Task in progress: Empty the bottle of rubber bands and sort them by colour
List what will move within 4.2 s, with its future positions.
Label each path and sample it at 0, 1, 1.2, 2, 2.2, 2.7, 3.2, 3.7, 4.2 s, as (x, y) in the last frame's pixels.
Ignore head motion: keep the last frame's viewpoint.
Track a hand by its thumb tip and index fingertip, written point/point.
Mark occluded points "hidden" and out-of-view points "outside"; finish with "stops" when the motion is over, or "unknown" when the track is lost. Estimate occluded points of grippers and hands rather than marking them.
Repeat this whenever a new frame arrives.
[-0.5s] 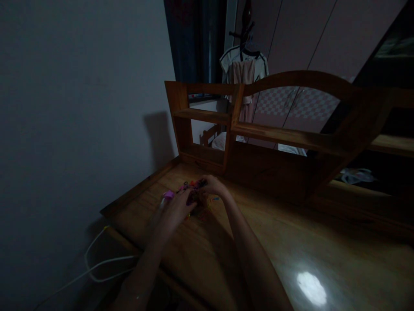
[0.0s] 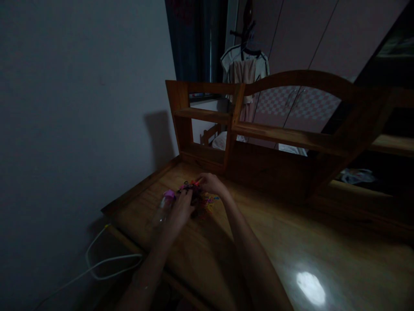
left hand: (194, 205)/(195, 191) (187, 211)/(187, 203) (186, 205)/(190, 203) (192, 194)/(194, 186) (192, 197)/(195, 188) (197, 200)/(197, 191) (190, 195)/(195, 189) (192, 210)/(193, 199) (192, 209)/(193, 200)
right hand: (202, 187)/(195, 182) (196, 198)/(195, 193) (199, 192)/(198, 189) (205, 190)/(197, 188) (200, 191)/(196, 187) (206, 210)/(206, 195) (202, 195)/(199, 192) (194, 204)/(192, 185) (191, 209)/(191, 189)

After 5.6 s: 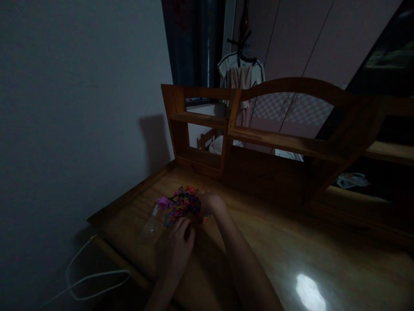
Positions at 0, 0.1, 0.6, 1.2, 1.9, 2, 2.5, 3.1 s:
right hand: (202, 223)/(196, 194) (200, 223)/(193, 192) (189, 208)/(185, 199) (195, 196)/(191, 195) (192, 192)/(187, 188) (187, 204)/(183, 192) (180, 216)/(181, 201) (188, 200)/(182, 192)

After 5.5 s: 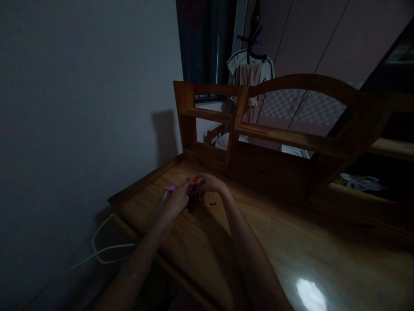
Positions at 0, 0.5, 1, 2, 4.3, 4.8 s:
clear plastic bottle with purple cap: (163, 202) (163, 202) (163, 202) (154, 199) (151, 196) (151, 196)
left hand: (185, 194)/(193, 183) (188, 206)/(188, 195) unknown
right hand: (197, 193)/(195, 181) (194, 198)/(196, 183) (193, 199)/(186, 191) (202, 182)/(196, 179) (207, 209)/(200, 188) (208, 187)/(201, 185)

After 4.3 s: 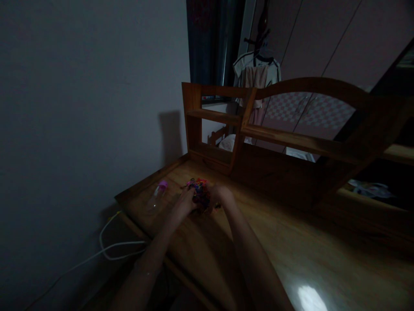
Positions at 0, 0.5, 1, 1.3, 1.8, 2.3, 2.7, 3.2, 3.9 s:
left hand: (202, 204)/(199, 191) (199, 182)/(199, 178) (199, 200)/(201, 183) (202, 196)/(206, 191) (200, 187)/(201, 181) (202, 197)/(204, 193) (191, 199)/(193, 190) (196, 201)/(200, 191) (188, 201)/(184, 192)
right hand: (211, 210)/(204, 189) (213, 188)/(206, 186) (205, 206)/(203, 182) (203, 199)/(201, 189) (209, 183)/(205, 182) (215, 187)/(214, 180) (206, 191)/(203, 189) (203, 205)/(197, 196) (217, 182)/(213, 178)

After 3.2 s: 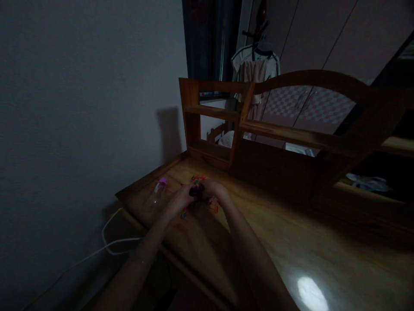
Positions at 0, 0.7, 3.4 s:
pile of multicoloured rubber bands: (197, 194) (201, 194) (245, 265)
left hand: (196, 197)/(200, 188) (188, 198)/(185, 188) outside
right hand: (203, 201)/(197, 192) (217, 178)/(212, 174) (323, 230)/(320, 230)

